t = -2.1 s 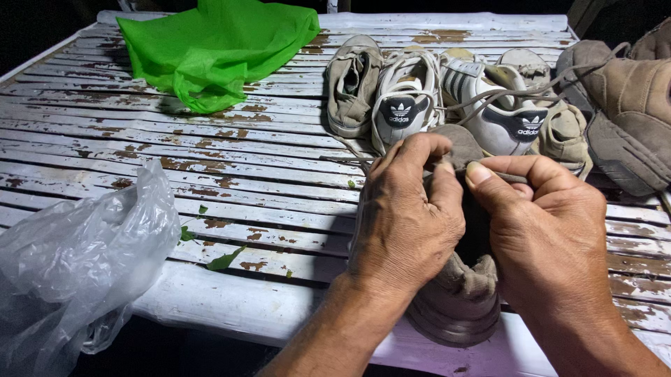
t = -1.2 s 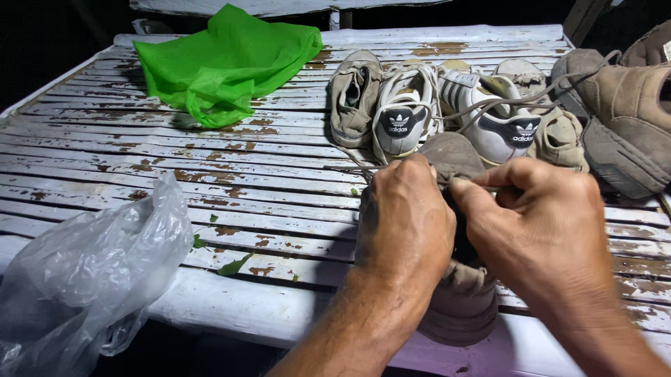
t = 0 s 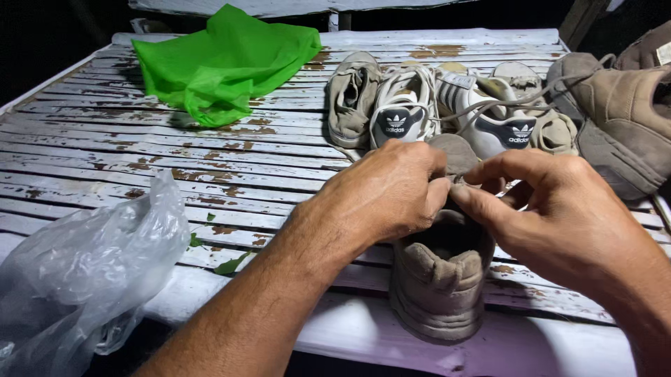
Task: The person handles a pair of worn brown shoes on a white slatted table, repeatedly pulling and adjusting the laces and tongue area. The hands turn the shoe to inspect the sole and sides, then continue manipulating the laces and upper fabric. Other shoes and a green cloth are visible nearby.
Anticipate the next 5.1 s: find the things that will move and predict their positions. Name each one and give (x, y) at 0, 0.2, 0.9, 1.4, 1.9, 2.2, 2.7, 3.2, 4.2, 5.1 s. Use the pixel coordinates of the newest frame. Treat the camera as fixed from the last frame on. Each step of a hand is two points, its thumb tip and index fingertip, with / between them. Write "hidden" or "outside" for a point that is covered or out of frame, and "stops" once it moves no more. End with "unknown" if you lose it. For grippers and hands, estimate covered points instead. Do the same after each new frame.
worn grey-brown lace-up shoe: (442, 241) (433, 243) (431, 198) (428, 199) (425, 195) (426, 193) (422, 195) (421, 197) (423, 198) (437, 196)
left hand: (441, 187)/(430, 186) (416, 207)/(416, 197) (388, 197)/(401, 166) (436, 170)/(448, 156) (450, 165)/(435, 168) (450, 167)/(440, 163) (448, 172)/(435, 170) (454, 168)/(438, 172) (449, 174)/(437, 185) (441, 135)/(440, 131)
right hand: (463, 198)/(475, 195) (459, 202)/(470, 185) (499, 193)/(503, 173) (474, 174)/(480, 154) (474, 170)/(476, 155) (469, 170)/(473, 155) (488, 148)/(491, 156) (471, 161)/(474, 154) (471, 162)/(476, 157) (490, 159)/(494, 158)

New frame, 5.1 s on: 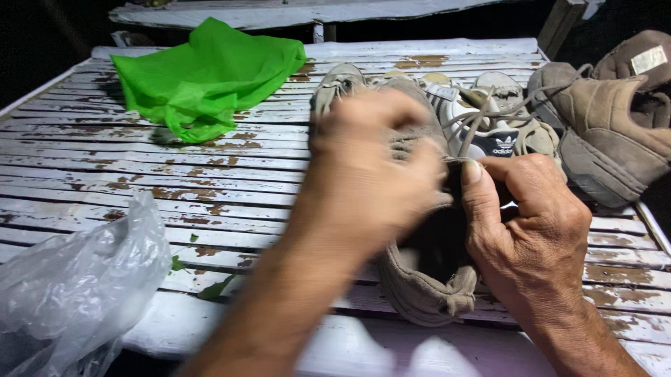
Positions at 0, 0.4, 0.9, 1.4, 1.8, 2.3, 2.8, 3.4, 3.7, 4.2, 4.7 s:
worn grey-brown lace-up shoe: (421, 207) (413, 204) (411, 201) (407, 203) (409, 202) (410, 202) (412, 202) (412, 202) (415, 201) (418, 204) (429, 201)
left hand: (423, 148)/(422, 143) (454, 165)/(441, 163) (392, 221)/(391, 211) (424, 200)/(409, 202) (449, 179)/(426, 189) (449, 175)/(429, 192) (447, 180)/(426, 209) (435, 183)/(419, 214) (452, 184)/(444, 202) (440, 176)/(441, 184) (222, 33)/(236, 58)
right hand: (472, 170)/(476, 169) (472, 167)/(475, 161) (465, 169)/(473, 168) (450, 149)/(441, 163) (453, 136)/(444, 147) (472, 126)/(459, 137) (464, 134)/(450, 146) (465, 143)/(443, 142) (467, 191)/(462, 162) (483, 172)/(482, 162) (490, 178)/(491, 162)

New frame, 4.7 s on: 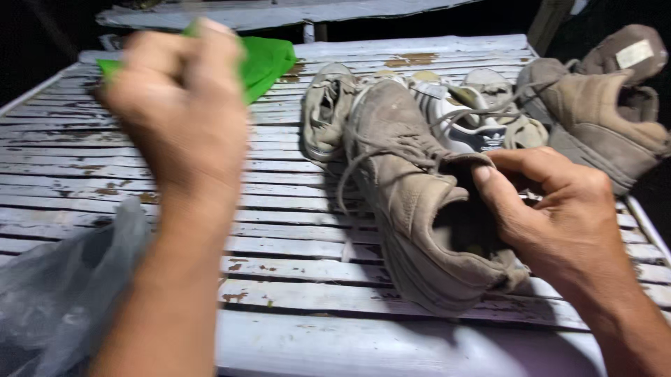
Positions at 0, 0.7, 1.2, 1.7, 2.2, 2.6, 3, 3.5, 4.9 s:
worn grey-brown lace-up shoe: (421, 199) (411, 199) (399, 201) (390, 200) (400, 199) (394, 201) (390, 199) (400, 198) (398, 188)
left hand: (211, 32)/(226, 58) (432, 214)/(391, 162) (392, 180)/(372, 181) (365, 167)/(359, 177) (392, 170)/(372, 170) (378, 165)/(370, 181) (355, 164)/(354, 179) (367, 175)/(356, 174) (370, 178)/(354, 184)
right hand: (481, 176)/(483, 160) (444, 176)/(422, 143) (434, 188)/(420, 172) (455, 156)/(454, 160) (483, 106)/(479, 80) (398, 176)/(398, 174) (409, 115)/(419, 159) (503, 126)/(480, 154) (574, 138)/(552, 153)

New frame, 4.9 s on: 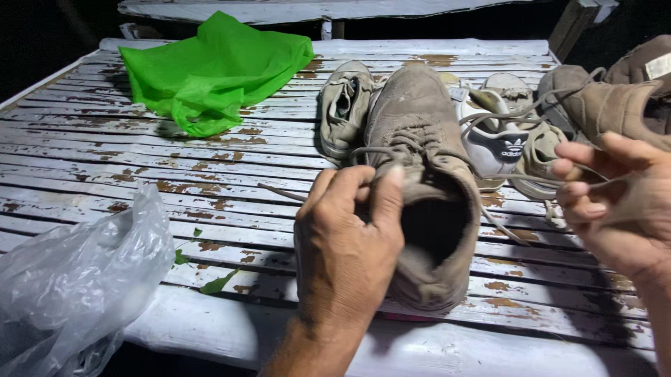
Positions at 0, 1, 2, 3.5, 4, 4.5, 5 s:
worn grey-brown lace-up shoe: (419, 188) (419, 189) (420, 201) (430, 194) (429, 202) (435, 198) (418, 199)
left hand: (395, 177)/(377, 183) (397, 169)/(393, 161) (454, 164)/(445, 161) (407, 137)/(397, 140) (455, 171)/(436, 171) (445, 138)/(435, 153) (353, 115)/(339, 108)
right hand: (604, 143)/(580, 158) (447, 170)/(462, 169) (478, 163)/(478, 171) (494, 151)/(491, 177) (480, 153)/(482, 157) (501, 145)/(488, 168) (481, 148)/(482, 151)

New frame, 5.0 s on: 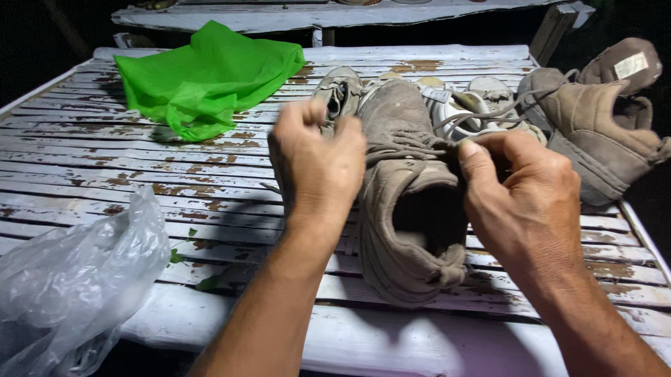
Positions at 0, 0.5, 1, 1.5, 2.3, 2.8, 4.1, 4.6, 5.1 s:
worn grey-brown lace-up shoe: (409, 194) (405, 203) (416, 202) (430, 201) (407, 188) (409, 189) (419, 196) (430, 198) (427, 195)
left hand: (345, 113)/(331, 106) (436, 159)/(428, 168) (298, 125)/(279, 160) (441, 162)/(399, 119) (371, 145)/(368, 162) (372, 143)/(368, 152) (393, 155)/(382, 173) (436, 151)/(441, 158) (422, 137)/(417, 139)
right hand: (468, 144)/(470, 147) (467, 153)/(471, 165) (483, 148)/(487, 155) (483, 161)/(494, 162) (429, 162)/(430, 155) (445, 203)/(451, 189) (481, 153)/(482, 166) (481, 158)/(488, 164) (483, 153)/(484, 159)

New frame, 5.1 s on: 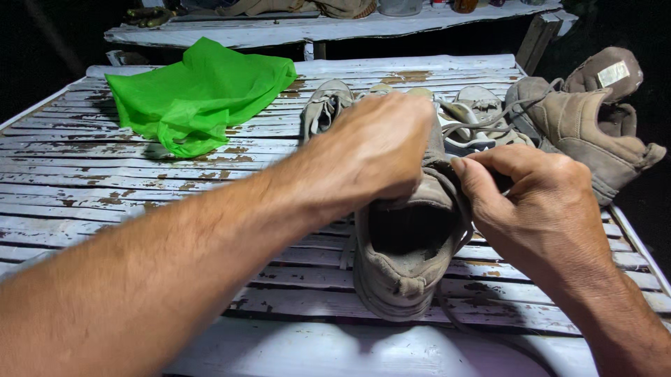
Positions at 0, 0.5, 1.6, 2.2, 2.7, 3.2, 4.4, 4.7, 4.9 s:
worn grey-brown lace-up shoe: (411, 209) (407, 209) (405, 216) (407, 213) (401, 213) (403, 216) (400, 213) (397, 213) (394, 214)
left hand: (403, 152)/(399, 155) (397, 146)/(387, 138) (394, 166)/(402, 151) (390, 157)/(388, 155) (340, 129)/(342, 129) (425, 165)/(444, 157) (332, 153)/(310, 134) (293, 155)/(291, 158) (351, 89)/(354, 103)
right hand: (462, 167)/(464, 172) (451, 169)/(457, 172) (447, 179)/(454, 172) (449, 175)/(461, 181) (449, 177)/(460, 188) (453, 182)/(457, 183) (454, 176)/(457, 183) (447, 177)/(453, 184) (446, 177)/(452, 186)

